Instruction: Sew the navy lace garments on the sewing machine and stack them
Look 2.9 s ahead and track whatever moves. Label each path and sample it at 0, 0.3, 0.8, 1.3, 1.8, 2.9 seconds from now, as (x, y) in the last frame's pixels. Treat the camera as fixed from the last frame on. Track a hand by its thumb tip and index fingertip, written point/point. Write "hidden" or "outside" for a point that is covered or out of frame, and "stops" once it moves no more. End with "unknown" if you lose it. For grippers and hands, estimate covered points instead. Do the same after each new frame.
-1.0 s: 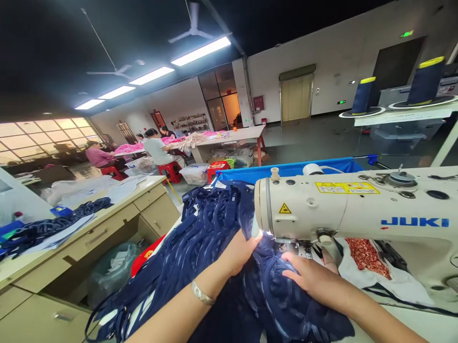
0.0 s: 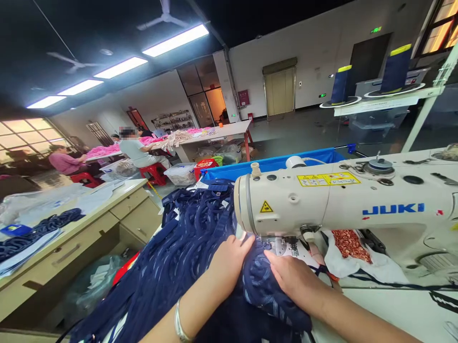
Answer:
left hand: (242, 251)/(253, 244) (261, 257)/(266, 250) (258, 253)/(268, 248) (242, 242)/(249, 245) (256, 257)/(269, 250) (253, 254)/(270, 247)
right hand: (275, 265)/(268, 265) (276, 263)/(268, 264) (277, 244)/(277, 242) (284, 248)/(277, 244) (279, 244)/(279, 244) unknown

